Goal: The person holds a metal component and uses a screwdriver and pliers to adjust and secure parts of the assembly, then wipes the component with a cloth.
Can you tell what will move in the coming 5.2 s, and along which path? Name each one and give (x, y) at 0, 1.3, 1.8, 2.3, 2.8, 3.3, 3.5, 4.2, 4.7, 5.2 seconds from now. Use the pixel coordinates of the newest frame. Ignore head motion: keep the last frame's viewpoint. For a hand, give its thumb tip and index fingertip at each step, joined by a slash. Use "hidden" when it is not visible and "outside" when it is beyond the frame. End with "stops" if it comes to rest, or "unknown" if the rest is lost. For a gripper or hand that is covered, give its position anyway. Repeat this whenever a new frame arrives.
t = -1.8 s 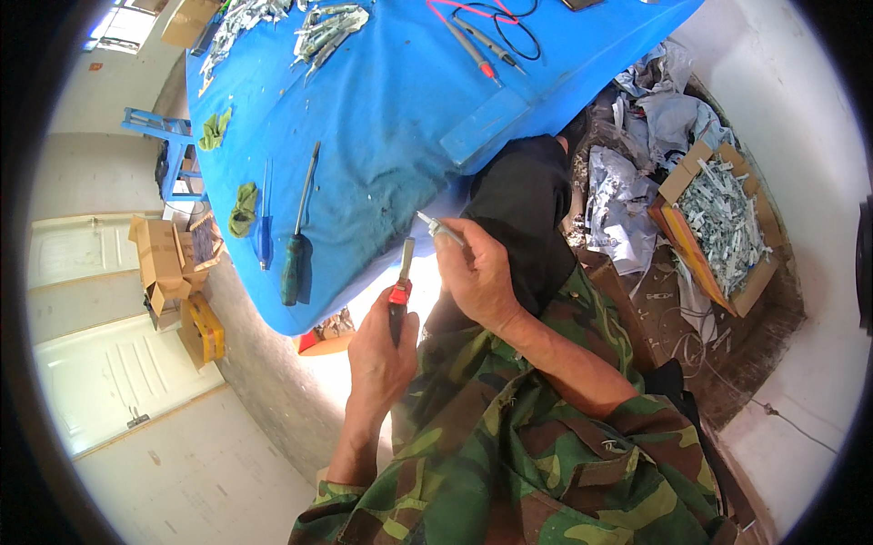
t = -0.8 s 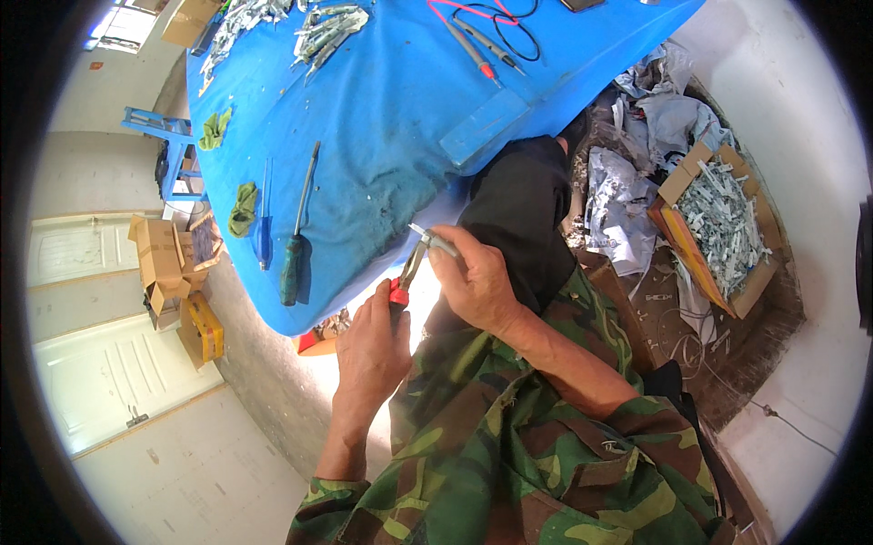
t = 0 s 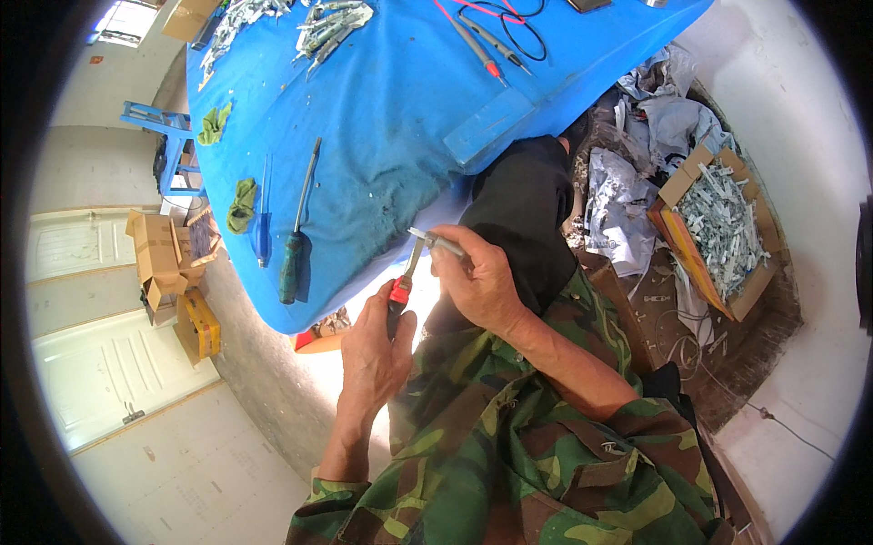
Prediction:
pliers with red and black handles: (401, 289) (413, 291) (379, 284) (397, 314) (405, 311) (395, 317) (396, 310) (393, 290) (384, 291) (374, 249)
small cylindrical metal component: (439, 243) (438, 245) (445, 234) (440, 229) (435, 234) (424, 243) (426, 239) (426, 240) (424, 247) (419, 269)
left hand: (407, 316)/(393, 284) (425, 324)/(413, 297) (378, 306)/(364, 284) (412, 342)/(412, 316) (417, 341)/(422, 316) (408, 348)/(410, 321) (407, 343)/(398, 309) (394, 312)/(371, 272) (385, 310)/(370, 277) (401, 267)/(394, 251)
right hand: (435, 255)/(428, 240) (434, 254)/(429, 241) (439, 242)/(431, 233) (445, 239)/(431, 222) (437, 245)/(426, 228) (425, 255)/(419, 239) (429, 247)/(421, 238) (427, 250)/(421, 243) (433, 249)/(420, 245) (429, 270)/(421, 261)

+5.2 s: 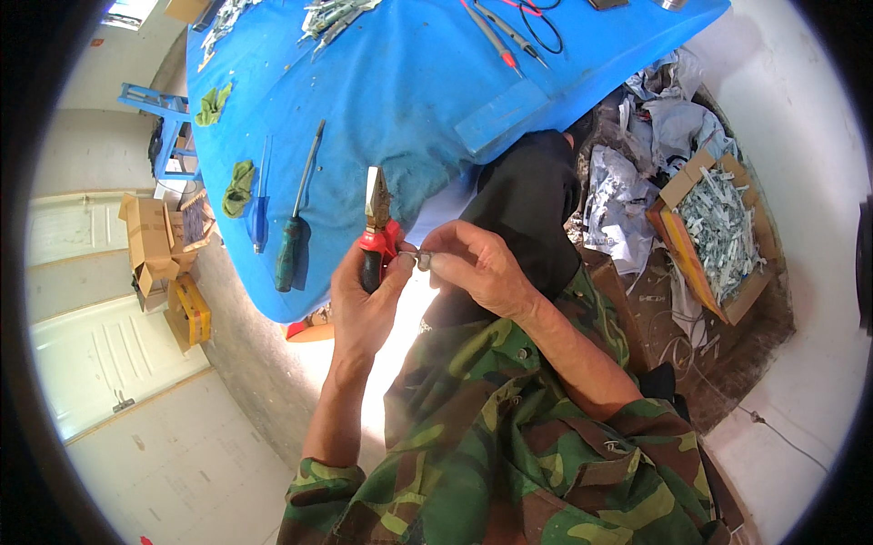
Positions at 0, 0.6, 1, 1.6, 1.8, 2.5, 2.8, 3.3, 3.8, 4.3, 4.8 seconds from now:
pliers with red and black handles: (377, 237) (379, 245) (376, 241) (382, 237) (380, 252) (406, 298) (406, 298) (366, 272) (384, 256) (424, 290) (417, 279)
small cylindrical metal component: (423, 259) (428, 257) (437, 259) (428, 256) (435, 244) (441, 229) (438, 232) (446, 233) (469, 228) (476, 228) (470, 234)
left hand: (405, 256)/(397, 239) (407, 259)/(399, 246) (408, 255)/(400, 242) (405, 254)/(399, 247) (401, 268)/(394, 257) (418, 316)/(413, 300) (417, 316)/(419, 302) (377, 287)/(371, 273) (390, 274)/(388, 258) (429, 318)/(440, 295) (422, 307)/(413, 271)
right hand: (434, 260)/(425, 251) (433, 260)/(430, 252) (433, 263)/(433, 254) (435, 250)/(430, 250) (444, 237)/(438, 235) (452, 226)/(444, 220) (448, 234)/(440, 224) (458, 229)/(439, 222) (491, 216)/(456, 213) (489, 231)/(466, 216) (471, 247)/(465, 222)

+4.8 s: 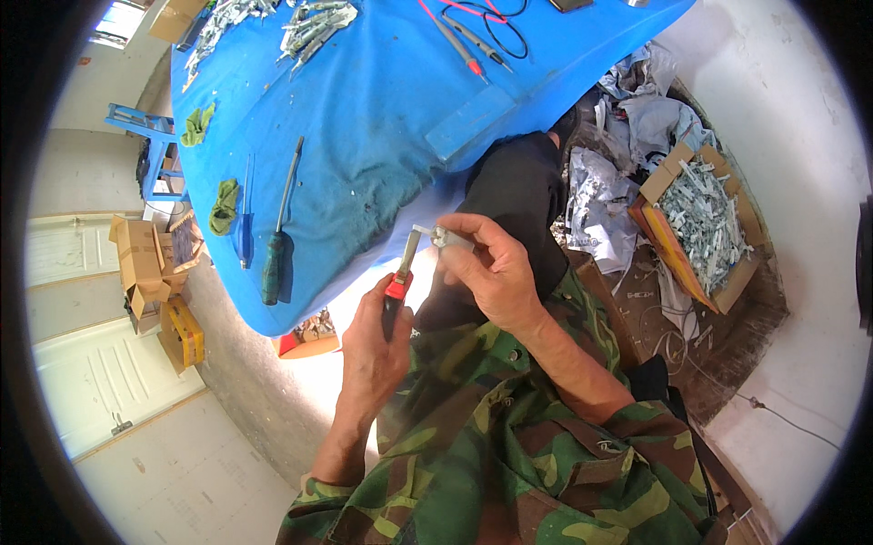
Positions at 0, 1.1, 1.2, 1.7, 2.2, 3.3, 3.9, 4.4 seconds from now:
pliers with red and black handles: (397, 286) (395, 300) (394, 304) (395, 303) (386, 304) (382, 303) (387, 304) (393, 306)
small cylindrical metal component: (445, 238) (433, 255) (434, 257) (432, 262) (421, 270) (418, 269) (421, 270) (428, 271)
left hand: (404, 313)/(393, 279) (400, 314)/(395, 297) (399, 316)/(393, 299) (406, 321)/(393, 294) (386, 319)/(379, 298) (382, 318)/(376, 299) (388, 319)/(383, 299) (400, 316)/(398, 308)
right hand: (446, 251)/(439, 227) (430, 270)/(427, 246) (428, 271)/(422, 254) (429, 274)/(422, 265) (425, 283)/(420, 270) (415, 281)/(427, 279) (435, 268)/(421, 296) (446, 259)/(425, 292)

